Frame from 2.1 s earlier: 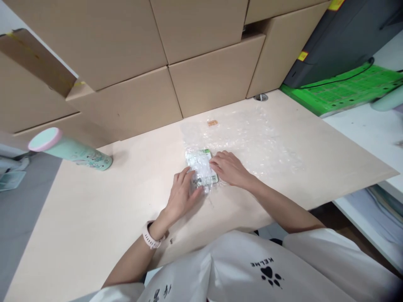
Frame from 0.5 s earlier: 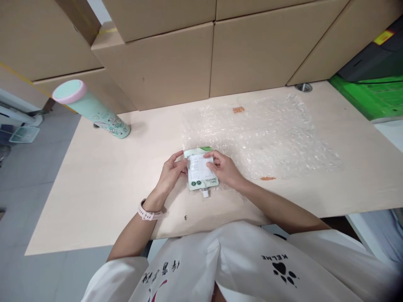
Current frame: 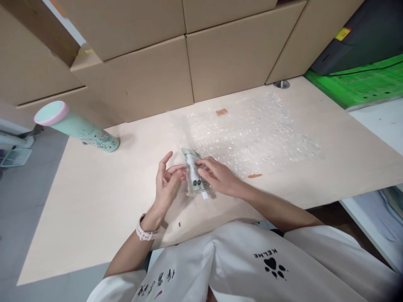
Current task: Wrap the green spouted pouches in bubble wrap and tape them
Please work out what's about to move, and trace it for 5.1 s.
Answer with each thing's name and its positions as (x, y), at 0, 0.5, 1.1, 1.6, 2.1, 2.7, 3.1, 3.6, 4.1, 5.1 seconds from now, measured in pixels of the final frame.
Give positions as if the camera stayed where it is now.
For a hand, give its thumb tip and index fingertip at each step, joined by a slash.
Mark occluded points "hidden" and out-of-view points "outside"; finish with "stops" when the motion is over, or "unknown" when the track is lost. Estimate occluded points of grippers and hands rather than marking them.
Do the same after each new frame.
green and white spouted pouch: (195, 170) (213, 161) (214, 164) (215, 160) (225, 150) (225, 154) (230, 155) (236, 146) (238, 142) (238, 146)
clear bubble wrap sheet with orange tape: (246, 138) (250, 136) (248, 135) (246, 137) (233, 131) (232, 130) (235, 131) (238, 128) (236, 124) (236, 127)
left hand: (184, 170)/(174, 153) (227, 184)/(230, 175) (206, 170)/(201, 156) (212, 172)/(202, 152) (242, 170)/(247, 155) (222, 164)/(217, 150) (233, 173)/(231, 154) (245, 168)/(252, 152) (248, 157)/(255, 147) (252, 162)/(255, 162)
right hand: (200, 170)/(193, 167) (222, 158)/(220, 160) (219, 173)/(214, 166) (222, 168)/(219, 163) (242, 151)/(238, 156) (239, 158)/(234, 157) (235, 163)/(228, 162) (243, 167)/(237, 165) (257, 157)/(250, 159) (250, 145)/(240, 143)

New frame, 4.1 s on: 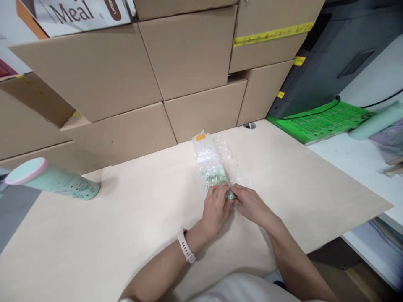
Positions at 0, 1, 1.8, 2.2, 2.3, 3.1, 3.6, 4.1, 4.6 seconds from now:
green and white spouted pouch: (217, 184) (216, 189) (219, 192) (221, 193) (221, 195) (221, 195) (214, 193) (215, 193) (207, 193)
clear bubble wrap sheet with orange tape: (213, 166) (212, 170) (216, 171) (214, 167) (209, 168) (221, 193) (214, 191) (214, 190) (207, 191)
left hand: (228, 199)/(232, 189) (231, 206)/(234, 205) (217, 203)/(222, 191) (224, 201)/(226, 186) (227, 200)/(229, 183) (218, 195)/(206, 165) (214, 187)/(207, 168) (224, 192)/(214, 173) (196, 193)/(191, 181)
right hand: (237, 198)/(230, 201) (226, 189)/(218, 185) (227, 187)/(229, 184) (221, 190)/(231, 185) (220, 195)/(231, 188) (226, 195)/(234, 183) (217, 193)/(212, 175) (215, 192)/(209, 175) (206, 209)/(212, 175)

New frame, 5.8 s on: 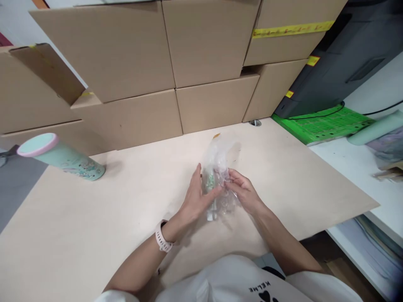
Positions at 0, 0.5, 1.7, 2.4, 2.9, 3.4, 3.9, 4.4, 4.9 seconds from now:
green and white spouted pouch: (212, 186) (213, 182) (201, 190) (204, 190) (189, 197) (187, 202) (187, 203) (186, 203) (207, 191)
clear bubble wrap sheet with orange tape: (220, 174) (226, 163) (233, 167) (228, 168) (225, 169) (223, 170) (223, 169) (225, 169) (232, 167)
left hand: (216, 185)/(198, 163) (208, 184)/(205, 169) (193, 185)/(186, 190) (194, 210)/(198, 201) (164, 196)/(162, 184) (170, 200)/(166, 185) (170, 200)/(166, 185) (174, 198)/(165, 183) (214, 222)/(213, 194)
right hand: (224, 182)/(219, 171) (261, 169)/(260, 156) (228, 180)/(225, 185) (209, 189)/(213, 185) (193, 194)/(200, 189) (191, 199)/(198, 193) (190, 202)/(196, 194) (194, 202)/(191, 202) (207, 192)/(207, 200)

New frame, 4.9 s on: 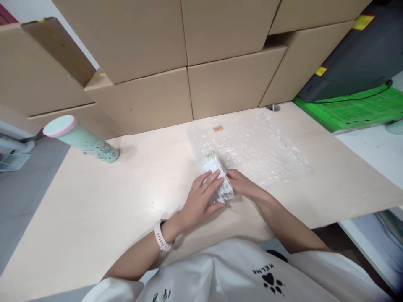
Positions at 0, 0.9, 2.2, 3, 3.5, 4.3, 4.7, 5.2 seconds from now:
green and white spouted pouch: (217, 176) (214, 179) (223, 168) (225, 167) (226, 169) (215, 185) (229, 169) (220, 166)
clear bubble wrap sheet with orange tape: (246, 153) (242, 154) (225, 154) (228, 156) (223, 156) (210, 172) (228, 168) (221, 166)
left hand: (224, 205)/(224, 179) (205, 176)/(195, 164) (226, 187)/(223, 168) (237, 190)/(237, 178) (236, 195)/(239, 178) (210, 164)/(213, 145) (208, 158)/(222, 156) (225, 173)/(212, 146)
right hand: (217, 177)/(217, 185) (224, 174)/(220, 175) (223, 181)/(219, 181) (245, 165)/(254, 171) (236, 168)/(232, 172) (226, 191)/(219, 178) (235, 164)/(238, 159) (226, 165)/(225, 147)

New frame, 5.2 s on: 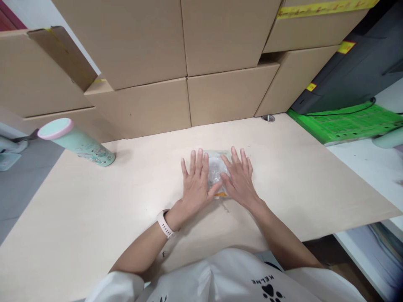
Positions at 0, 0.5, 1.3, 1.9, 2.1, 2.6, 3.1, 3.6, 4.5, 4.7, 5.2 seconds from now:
green and white spouted pouch: (216, 174) (216, 172) (216, 175) (219, 197) (219, 188) (223, 188) (193, 192) (222, 184) (190, 190) (190, 190) (201, 194)
clear bubble wrap sheet with orange tape: (216, 174) (216, 171) (216, 176) (220, 176) (231, 173) (229, 164) (226, 170) (245, 166) (240, 172) (242, 171) (246, 175)
left hand: (220, 181)/(208, 154) (228, 193)/(216, 163) (208, 176)/(203, 159) (214, 176)/(196, 149) (203, 177)/(201, 157) (205, 172)/(202, 163) (182, 164)/(183, 155) (189, 181)/(184, 180) (178, 194)/(174, 183) (180, 197)/(174, 181) (199, 195)/(197, 182)
right hand: (221, 173)/(221, 155) (214, 180)/(213, 161) (230, 175)/(228, 157) (230, 171)/(223, 164) (277, 157)/(272, 149) (229, 170)/(226, 179) (215, 187)/(212, 187) (227, 174)/(234, 176) (195, 187)/(199, 182) (199, 188)/(199, 178) (203, 186)/(202, 200)

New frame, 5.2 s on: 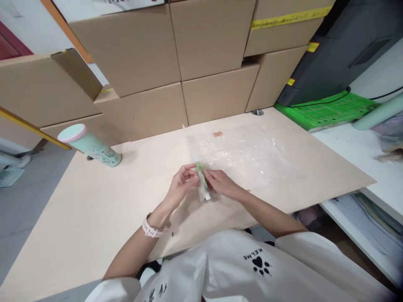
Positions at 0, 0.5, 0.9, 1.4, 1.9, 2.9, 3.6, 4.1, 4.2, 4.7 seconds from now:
green and white spouted pouch: (202, 179) (207, 170) (207, 176) (213, 170) (212, 174) (233, 166) (225, 172) (219, 183) (216, 182) (221, 166)
clear bubble wrap sheet with orange tape: (239, 158) (239, 158) (237, 160) (226, 161) (228, 161) (238, 156) (223, 162) (211, 167) (210, 169) (222, 168)
left hand: (201, 177)/(198, 168) (221, 183)/(226, 183) (198, 175)/(191, 166) (224, 187)/(229, 181) (204, 172)/(196, 162) (249, 194)/(253, 178) (244, 193)/(247, 191) (225, 169)/(228, 159) (215, 160)/(217, 149) (220, 160)/(214, 151)
right hand: (204, 172)/(204, 185) (222, 168)/(216, 171) (213, 176)/(212, 174) (229, 173)/(231, 179) (219, 173)/(221, 176) (253, 159)/(257, 164) (232, 168)/(235, 162) (219, 174)/(218, 165) (221, 176)/(217, 165) (226, 157)/(231, 154)

